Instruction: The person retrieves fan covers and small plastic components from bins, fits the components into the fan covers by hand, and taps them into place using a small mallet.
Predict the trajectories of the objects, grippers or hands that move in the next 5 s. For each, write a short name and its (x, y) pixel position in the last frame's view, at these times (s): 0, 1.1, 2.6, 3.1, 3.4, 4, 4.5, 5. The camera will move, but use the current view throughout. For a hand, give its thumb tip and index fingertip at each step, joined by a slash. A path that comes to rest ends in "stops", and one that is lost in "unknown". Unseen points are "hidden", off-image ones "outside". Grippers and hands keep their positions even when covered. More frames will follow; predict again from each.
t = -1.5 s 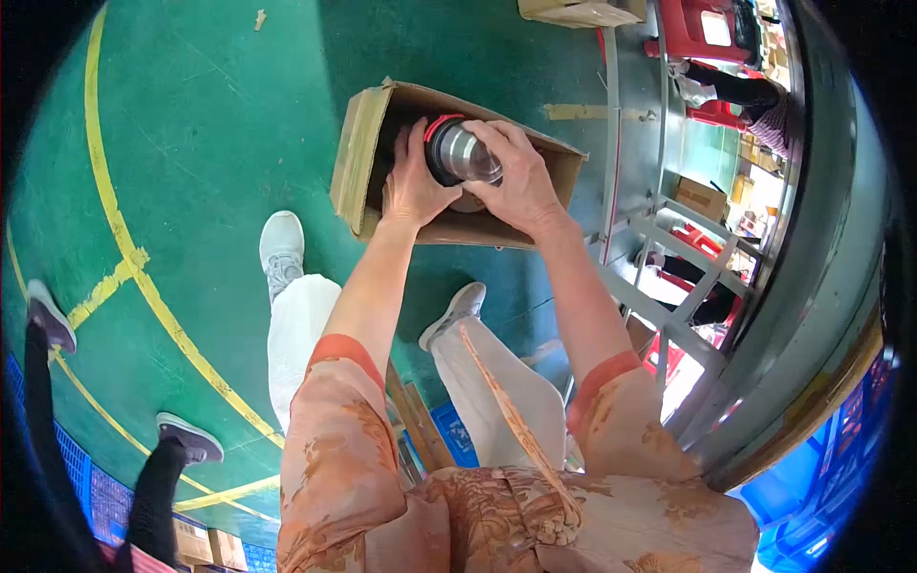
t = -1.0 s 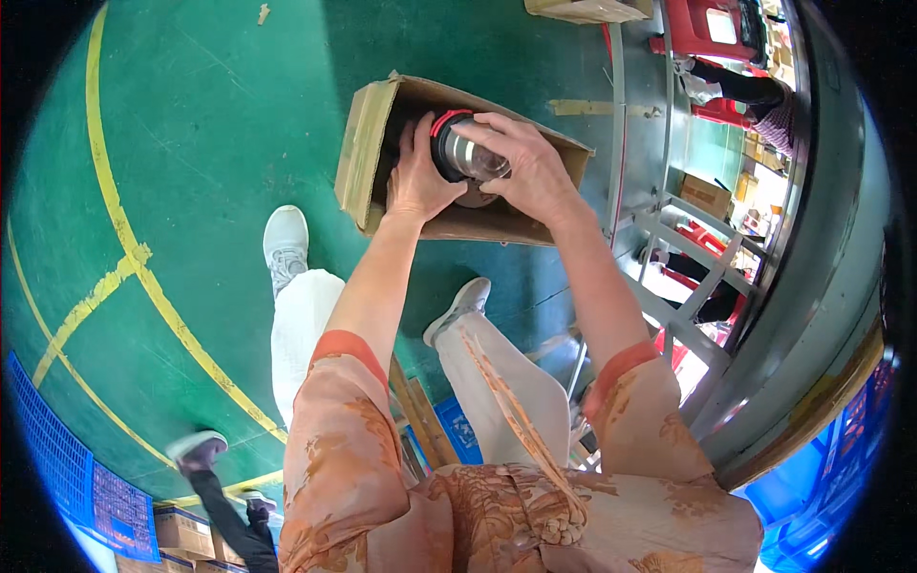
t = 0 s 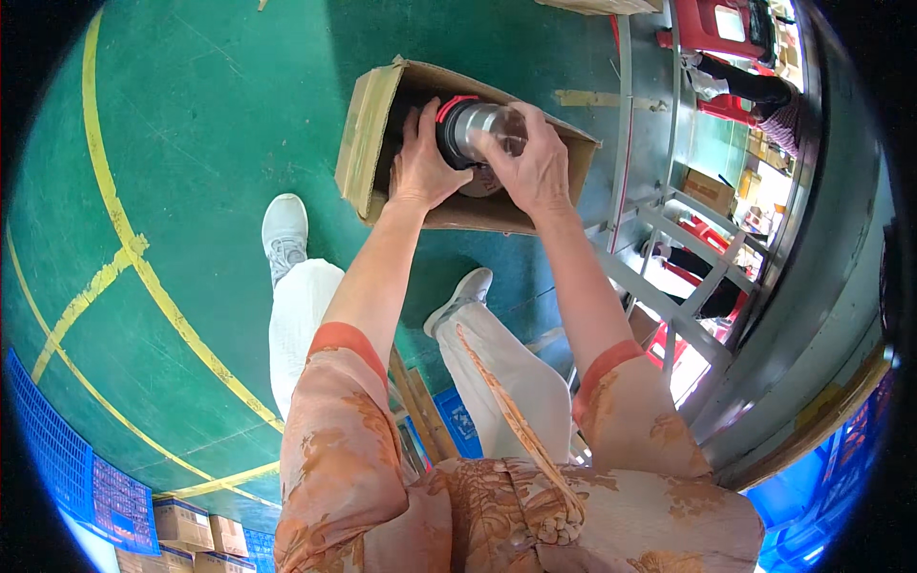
steel thermos with red strap: (471, 132) (473, 133) (473, 138) (591, 88) stops
open cardboard box: (464, 150) (464, 150) (464, 150) (467, 155) (462, 153) (496, 153) (528, 127) (553, 110)
left hand: (467, 170)/(434, 97) (468, 169)/(435, 100) (464, 173)/(435, 100) (382, 213)/(339, 208) (379, 161)/(352, 177) (473, 177)/(460, 114) (465, 228)/(464, 172) (415, 231)/(408, 180)
right hand: (470, 139)/(505, 109) (468, 167)/(507, 112) (482, 163)/(521, 119) (536, 223)/(547, 223) (506, 255)/(505, 253) (447, 261)/(445, 246) (480, 218)/(476, 201) (521, 196)/(491, 179)

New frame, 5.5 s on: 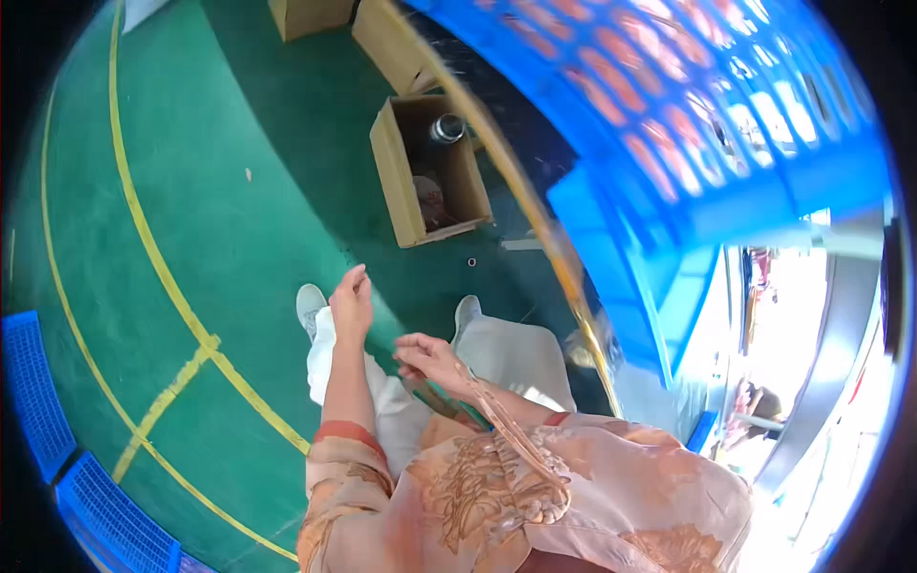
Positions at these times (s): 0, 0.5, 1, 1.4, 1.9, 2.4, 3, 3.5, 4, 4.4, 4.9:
bunch of pink fan covers: hidden hidden hidden hidden hidden hidden hidden outside outside (724, 111) (683, 323)
left hand: (366, 281)/(362, 267) (445, 394)/(439, 402) (634, 435)/(651, 418) (648, 429)/(662, 413) (660, 419)/(674, 407) (664, 423)/(678, 412) (732, 232)/(761, 207) (656, 3)/(712, 24) (661, 1)/(693, 7) (722, 128)/(756, 133) (655, 354)/(692, 343)
right hand: (400, 347)/(396, 340) (579, 467)/(575, 474) (731, 533)/(729, 546) (707, 541)/(723, 537) (734, 538)/(741, 538) (716, 547)/(718, 546) (664, 419)/(673, 413) (653, 424)/(661, 416) (651, 426)/(660, 419) (661, 416)/(668, 412) (663, 412)/(669, 410)

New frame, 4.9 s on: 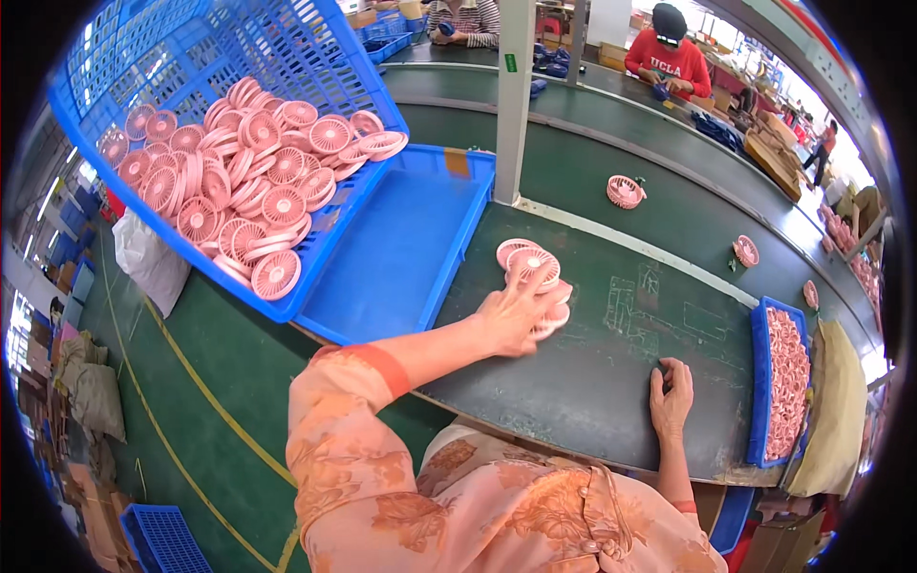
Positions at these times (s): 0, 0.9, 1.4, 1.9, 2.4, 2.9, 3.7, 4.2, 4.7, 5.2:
bunch of pink fan covers: hidden (356, 137) (346, 140) (348, 143) (429, 162) (569, 286) (552, 279) (523, 274) stops
round pink fan cover: hidden hidden hidden hidden hidden hidden (598, 293) (577, 298) (640, 359) (602, 383)
small pink plastic component: hidden hidden hidden hidden hidden hidden hidden hidden (655, 390) (608, 393)
left hand: (534, 335)/(567, 292) (382, 143)/(359, 109) (372, 149)/(357, 128) (359, 147)/(345, 128) (429, 192)/(425, 154) (552, 306)/(585, 282) (562, 312)/(542, 299) (557, 304)/(553, 260) (616, 356)/(615, 345) (572, 368)/(581, 372)
right hand: (658, 372)/(664, 364) (664, 383)/(668, 377) (665, 379)/(669, 375) (665, 384)/(669, 379) (659, 372)/(665, 367) (681, 382)/(685, 373) (779, 349)/(782, 342) (794, 346)/(795, 351) (658, 387)/(657, 382) (606, 402)/(606, 382)

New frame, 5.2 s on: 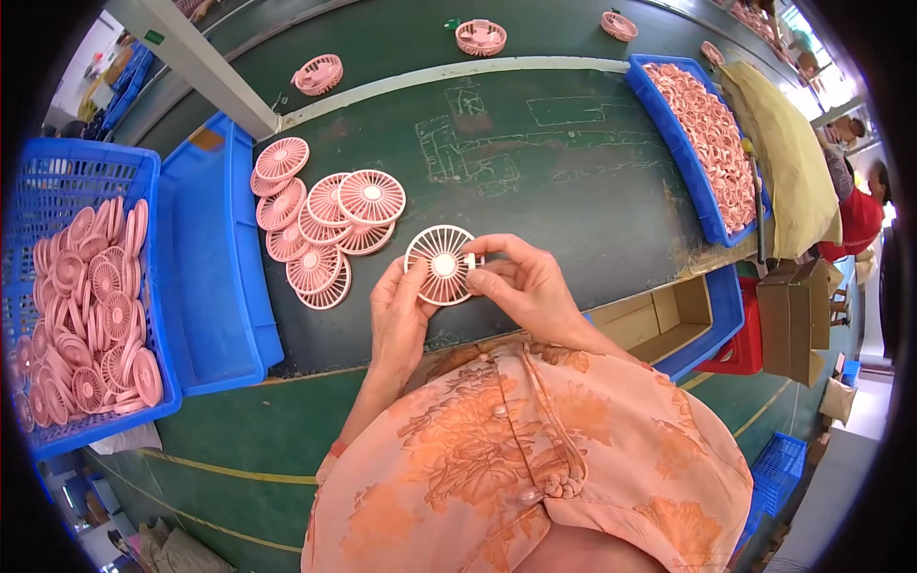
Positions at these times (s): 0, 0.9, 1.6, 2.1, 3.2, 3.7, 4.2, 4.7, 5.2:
round pink fan cover: (444, 265) (471, 288) (565, 106) (562, 95) (571, 90) stops
round pink fan cover: (371, 196) (371, 196) (371, 196) (371, 196) (395, 218) (447, 254) (448, 254) (478, 278) (502, 169)
small pink plastic component: (471, 262) (469, 281) hidden hidden hidden hidden hidden hidden hidden
small pink plastic component: hidden hidden hidden hidden (527, 201) (477, 254) hidden hidden hidden
left hand: (415, 258)/(432, 253) (444, 258)/(460, 272) (563, 116)/(563, 102) (568, 116)/(574, 99) (396, 240)/(383, 191) (416, 250)/(432, 243) (433, 247)/(443, 249) (468, 246)/(470, 248) (510, 172)/(500, 151)
right hand: (473, 274)/(463, 251) (478, 296)/(469, 282) (681, 97)/(684, 94) (674, 101)/(674, 101) (538, 200)/(525, 182) (480, 268)/(470, 242) (463, 259)/(456, 239) (489, 284)/(478, 274) (583, 156)/(600, 121)

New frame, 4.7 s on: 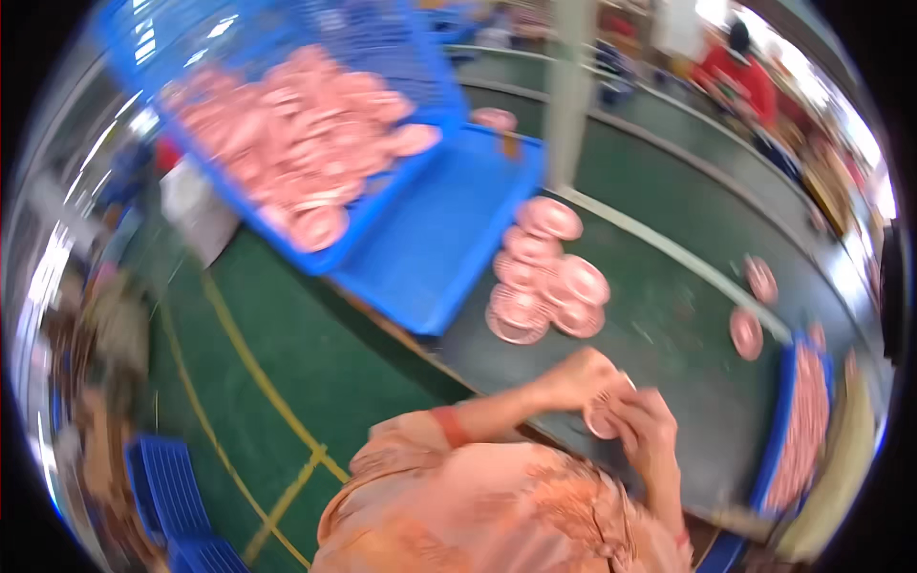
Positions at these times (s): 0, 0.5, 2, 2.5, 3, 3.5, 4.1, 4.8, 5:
round pink fan cover: (609, 405) (676, 346) (707, 295) stops
round pink fan cover: (582, 279) (582, 279) (581, 279) (607, 332) (621, 374) (631, 374) (638, 388) (668, 291) (659, 272)
small pink plastic component: hidden hidden (695, 394) (641, 389) (626, 379) (626, 375) hidden hidden hidden
left hand: (619, 380)/(614, 383) (677, 351)/(680, 333) (576, 298)/(571, 267) (600, 328)/(603, 318) (603, 357)/(611, 361) (611, 376)/(619, 358) (621, 376)/(622, 367) (658, 301)/(672, 289) (664, 297)/(672, 278)
right hand: (612, 414)/(613, 402) (723, 373)/(748, 355) (706, 398)/(702, 384) (638, 399)/(641, 379) (621, 387)/(632, 369) (623, 383)/(633, 371) (626, 396)/(637, 381) (806, 376)/(808, 372) (806, 381)/(810, 382)

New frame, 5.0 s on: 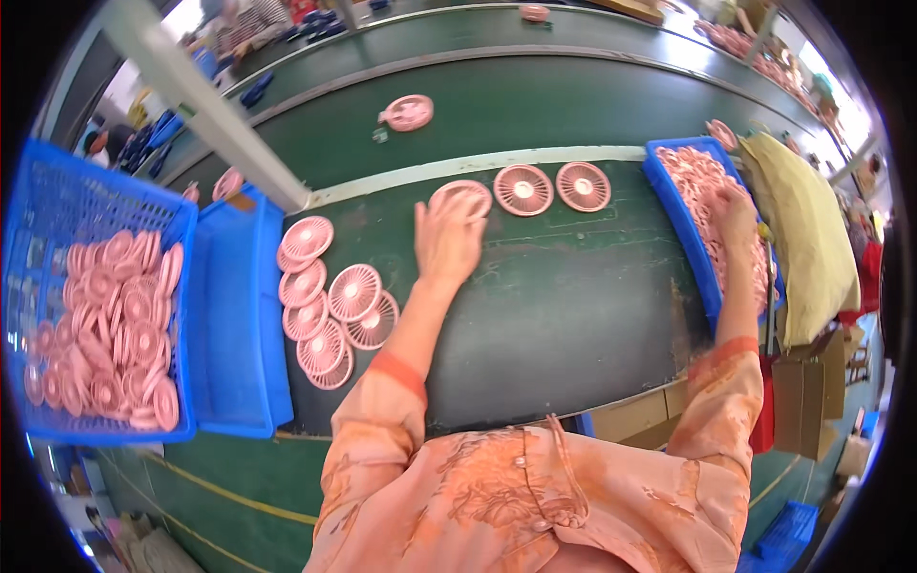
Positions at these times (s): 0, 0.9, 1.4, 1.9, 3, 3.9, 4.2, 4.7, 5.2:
round pink fan cover: (354, 292) (397, 308) (459, 345) (471, 351) (641, 257) (636, 235) stops
round pink fan cover: (371, 319) (371, 319) (371, 319) (371, 319) (371, 319) (393, 322) (413, 314) (460, 337) (470, 341)
small pink plastic component: hidden (505, 346) (495, 344) (472, 349) hidden hidden hidden hidden hidden
small pink plastic component: hidden hidden hidden hidden hidden hidden hidden (509, 341) (486, 345)
left hand: (483, 221)/(480, 197) (403, 315)/(384, 299) (436, 336)/(447, 335) (448, 339)/(464, 336) (628, 267)/(638, 250) (419, 342)/(394, 304) (421, 327)/(417, 309) (426, 328)/(448, 323) (446, 335)/(463, 328)
right hand: (715, 196)/(721, 193) (504, 361)/(502, 335) (495, 359)/(494, 333) (479, 357)/(475, 339) (695, 196)/(698, 194) (719, 190)/(725, 194) (713, 209)/(713, 200) (522, 339)/(506, 316) (487, 358)/(485, 330)

